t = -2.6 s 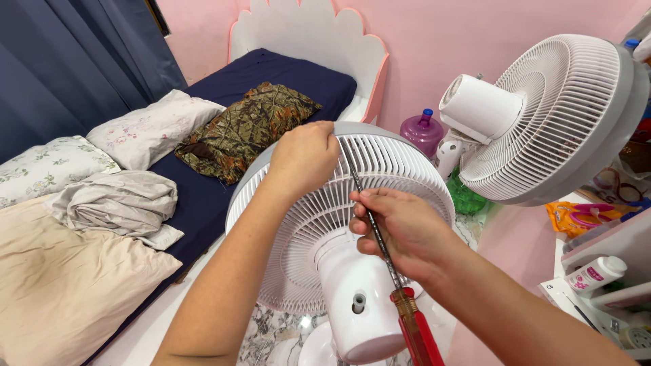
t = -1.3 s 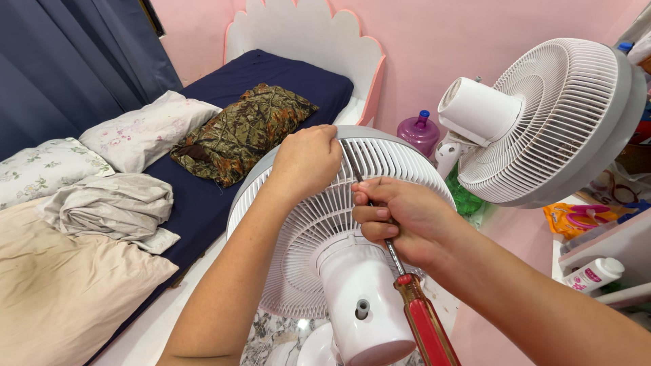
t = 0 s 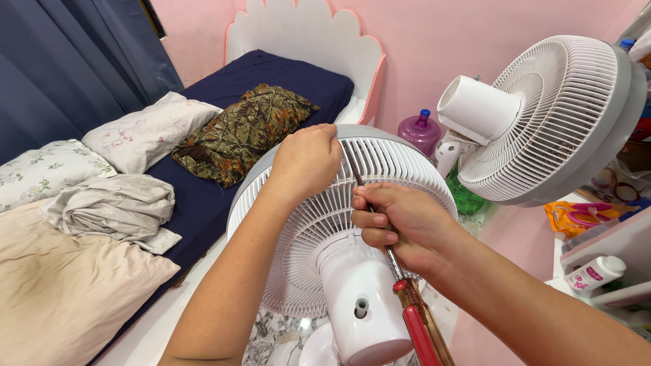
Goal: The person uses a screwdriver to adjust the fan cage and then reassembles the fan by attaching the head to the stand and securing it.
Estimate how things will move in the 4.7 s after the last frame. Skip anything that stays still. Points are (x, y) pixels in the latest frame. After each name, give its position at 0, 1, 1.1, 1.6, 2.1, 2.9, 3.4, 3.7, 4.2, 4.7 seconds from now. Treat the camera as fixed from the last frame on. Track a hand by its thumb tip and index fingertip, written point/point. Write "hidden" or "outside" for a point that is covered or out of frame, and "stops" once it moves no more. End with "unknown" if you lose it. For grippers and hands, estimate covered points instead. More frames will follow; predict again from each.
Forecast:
right hand: (363, 191)/(365, 203) (363, 176)/(350, 177) (364, 173)/(352, 174) (363, 186)/(356, 188) (358, 183)/(354, 187) (361, 183)/(356, 188) (363, 177)/(351, 173) (363, 180)/(357, 174) (360, 179)/(357, 173) (359, 186)/(343, 185)

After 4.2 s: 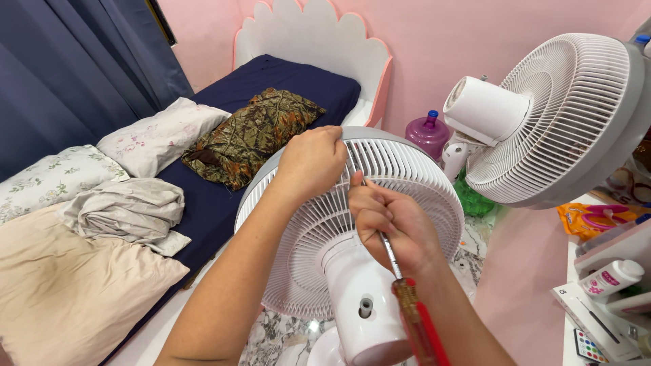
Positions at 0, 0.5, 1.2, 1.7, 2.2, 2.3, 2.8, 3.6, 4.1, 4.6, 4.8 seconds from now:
right hand: (366, 182)/(363, 176) (365, 189)/(349, 188) (363, 186)/(350, 186) (363, 189)/(353, 191) (364, 189)/(353, 190) (363, 186)/(353, 189) (363, 190)/(354, 189) (365, 192)/(357, 192) (363, 190)/(353, 190) (365, 182)/(357, 184) (367, 179)/(360, 179)

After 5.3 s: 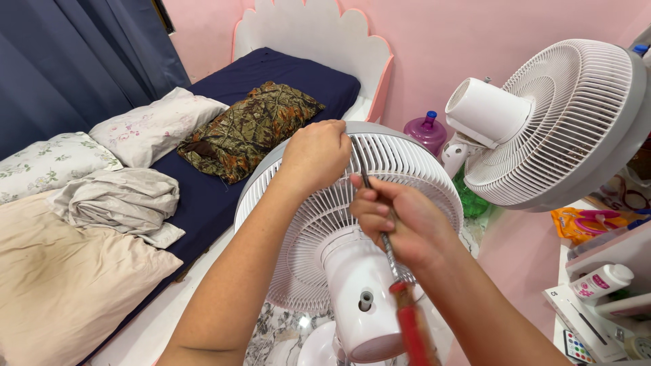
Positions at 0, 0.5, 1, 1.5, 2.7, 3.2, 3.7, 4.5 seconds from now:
red-handled screwdriver: (395, 273) (394, 266) (394, 269) (396, 267) (402, 291) outside outside outside
left hand: (341, 134)/(340, 140) (339, 133)/(335, 142) (339, 133)/(335, 141) (339, 135)/(341, 129) (348, 122)/(346, 109) (375, 206)/(384, 181) outside/(507, 342) outside
right hand: (370, 180)/(358, 182) (370, 184)/(354, 182) (369, 184)/(354, 183) (368, 177)/(359, 177) (377, 187)/(368, 189) (472, 250)/(454, 253) outside outside

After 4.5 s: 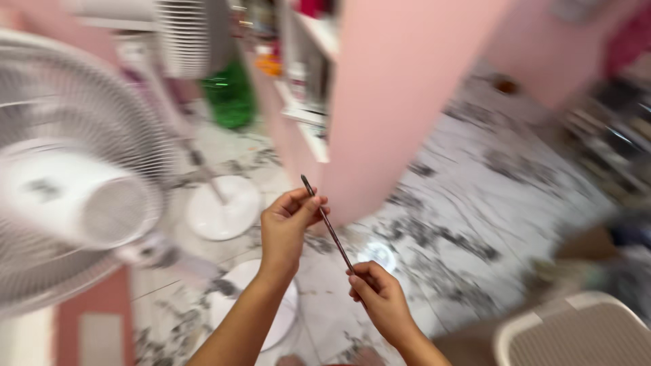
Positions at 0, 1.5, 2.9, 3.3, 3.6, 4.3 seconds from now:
red-handled screwdriver: (349, 266) (533, 347) hidden hidden hidden (283, 268)
white pedestal fan: (86, 208) (86, 208) (86, 208) (132, 174) (186, 173) (223, 169)
left hand: (313, 198)/(316, 190) (422, 228)/(432, 240) (38, 234)/(46, 223) (78, 205)/(60, 183) (137, 195)/(117, 176) (178, 191)/(167, 169)
right hand: (353, 279)/(349, 275) (533, 341)/(544, 350) (147, 246)/(157, 216) (117, 246)/(140, 194) (167, 212)/(181, 190) (199, 198)/(207, 185)

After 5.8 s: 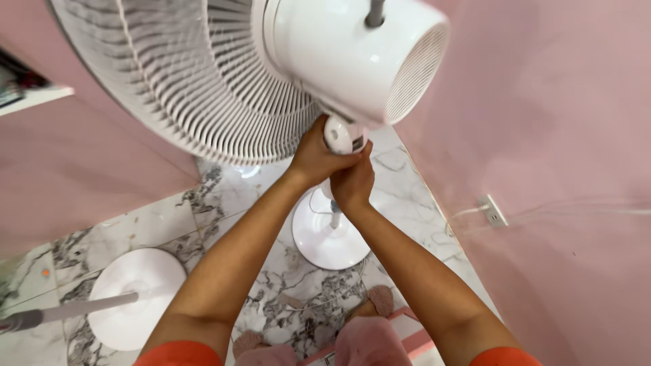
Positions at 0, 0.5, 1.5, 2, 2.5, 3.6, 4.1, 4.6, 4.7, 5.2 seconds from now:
white pedestal fan: (339, 107) (346, 124) (349, 174) (343, 161) (356, 149) (357, 157) (347, 158) (351, 161) (351, 164) (353, 166)
left hand: (360, 155)/(346, 119) (369, 160)/(343, 118) (356, 157)/(332, 138) (356, 168)/(337, 155) (369, 176)/(345, 154) (376, 179)/(359, 155) (367, 173)/(346, 160) (368, 175)/(350, 163) stops
right hand: (334, 158)/(353, 140) (339, 184)/(352, 161) (370, 240)/(375, 224) (354, 226)/(363, 207) (343, 221)/(351, 201) (348, 220)/(345, 206) (334, 210)/(343, 198) (335, 213)/(344, 198) (329, 205)/(345, 191) (329, 209)/(340, 197)

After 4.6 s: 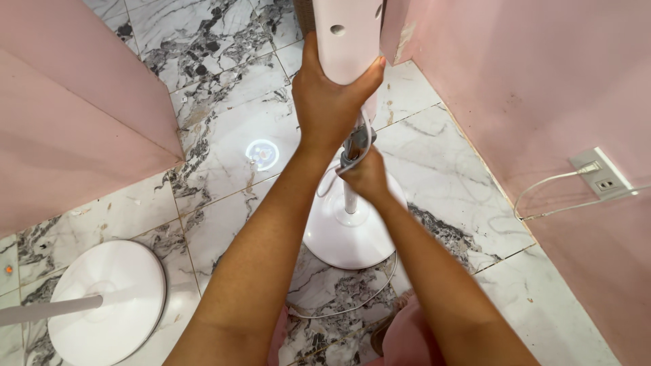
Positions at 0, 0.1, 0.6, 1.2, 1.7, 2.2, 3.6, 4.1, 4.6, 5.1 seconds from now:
white pedestal fan: (349, 43) (349, 41) (355, 46) (359, 37) (353, 38) (358, 40) (309, 27) (320, 25) (321, 24) (325, 24)
left hand: (382, 60)/(347, 43) (382, 60)/(346, 42) (384, 66)/(348, 46) (386, 67)/(354, 44) (383, 69)/(348, 49) (385, 72)/(355, 36) (365, 49)/(340, 34) (385, 42)/(358, 25) (383, 42)/(352, 21) (382, 40)/(351, 24)
right hand: (335, 167)/(348, 145) (324, 153)/(349, 131) (325, 160)/(342, 142) (345, 178)/(341, 164) (333, 162)/(352, 155) (351, 188)/(343, 167) (327, 174)/(341, 159) (341, 192)/(338, 166) (338, 186)/(351, 166) (332, 179)/(346, 166)

